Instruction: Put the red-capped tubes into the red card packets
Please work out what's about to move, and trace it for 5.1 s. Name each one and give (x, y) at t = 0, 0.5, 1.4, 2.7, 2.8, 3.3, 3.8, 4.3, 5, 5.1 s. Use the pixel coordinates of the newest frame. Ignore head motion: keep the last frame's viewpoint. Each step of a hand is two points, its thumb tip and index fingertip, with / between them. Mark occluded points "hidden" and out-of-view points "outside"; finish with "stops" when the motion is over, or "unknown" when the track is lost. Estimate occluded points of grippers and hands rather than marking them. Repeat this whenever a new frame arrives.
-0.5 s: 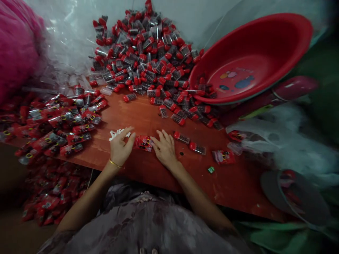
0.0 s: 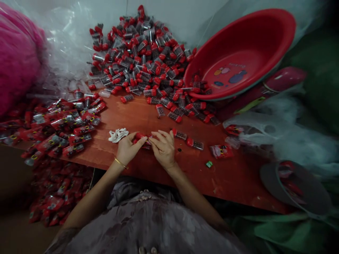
red card packet with clear sleeve: (142, 140) (149, 142) (154, 139) (160, 137) (160, 137) (154, 139) (147, 140) (143, 139) (148, 142) (146, 144)
red-capped clear tube: (180, 134) (180, 134) (179, 138) (166, 145) (166, 145) (158, 143) (151, 144) (146, 143) (150, 145) (147, 147)
left hand: (145, 138)/(143, 136) (153, 143)/(151, 149) (155, 134)/(152, 139) (165, 139)/(165, 143) (167, 141)/(165, 143) (161, 141)/(161, 146) (151, 135)/(158, 139) (143, 135)/(155, 139) (155, 143)/(159, 145) (153, 145)/(158, 147)
right hand: (151, 141)/(147, 140) (159, 141)/(160, 153) (179, 143)/(178, 141) (164, 148)/(161, 152) (163, 147)/(162, 152) (163, 147)/(163, 149) (155, 149)/(155, 151) (150, 148)/(150, 149) (151, 153)/(149, 154) (148, 153)/(148, 156)

